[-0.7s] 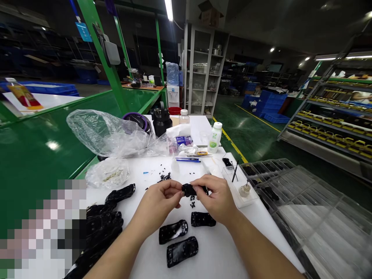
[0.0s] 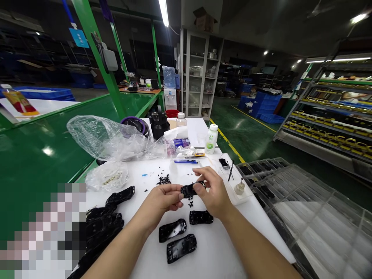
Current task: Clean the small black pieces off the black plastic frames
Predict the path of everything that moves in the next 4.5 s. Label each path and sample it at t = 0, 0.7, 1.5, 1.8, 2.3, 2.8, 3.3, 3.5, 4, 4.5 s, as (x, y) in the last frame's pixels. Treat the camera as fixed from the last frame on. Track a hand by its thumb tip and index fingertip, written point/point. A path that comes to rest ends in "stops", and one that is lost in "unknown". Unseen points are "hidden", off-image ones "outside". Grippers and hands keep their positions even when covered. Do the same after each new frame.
black plastic car-shaped frame: (191, 190) (188, 181) (191, 182) (192, 183) (192, 183) (191, 183) (190, 183) (190, 184) (188, 190) (188, 188)
thin applicator stick: (242, 181) (244, 181) (195, 202) (194, 201) (192, 203) (261, 179) (241, 181) (240, 182) stops
left hand: (186, 195)/(184, 191) (183, 188)/(179, 186) (184, 192)/(181, 189) (185, 193)/(182, 190) (184, 193)/(182, 190) (183, 192)/(179, 188) (182, 192)/(178, 188) (181, 193)/(178, 188) (182, 193)/(180, 188) (183, 190)/(181, 186)
right hand: (194, 184)/(192, 172) (244, 179)/(243, 184) (198, 206)/(191, 199) (196, 205)/(188, 198) (195, 207)/(186, 200) (258, 184)/(258, 186) (246, 180)/(247, 180) (230, 178)/(228, 174) (192, 185)/(188, 181) (193, 183)/(189, 180)

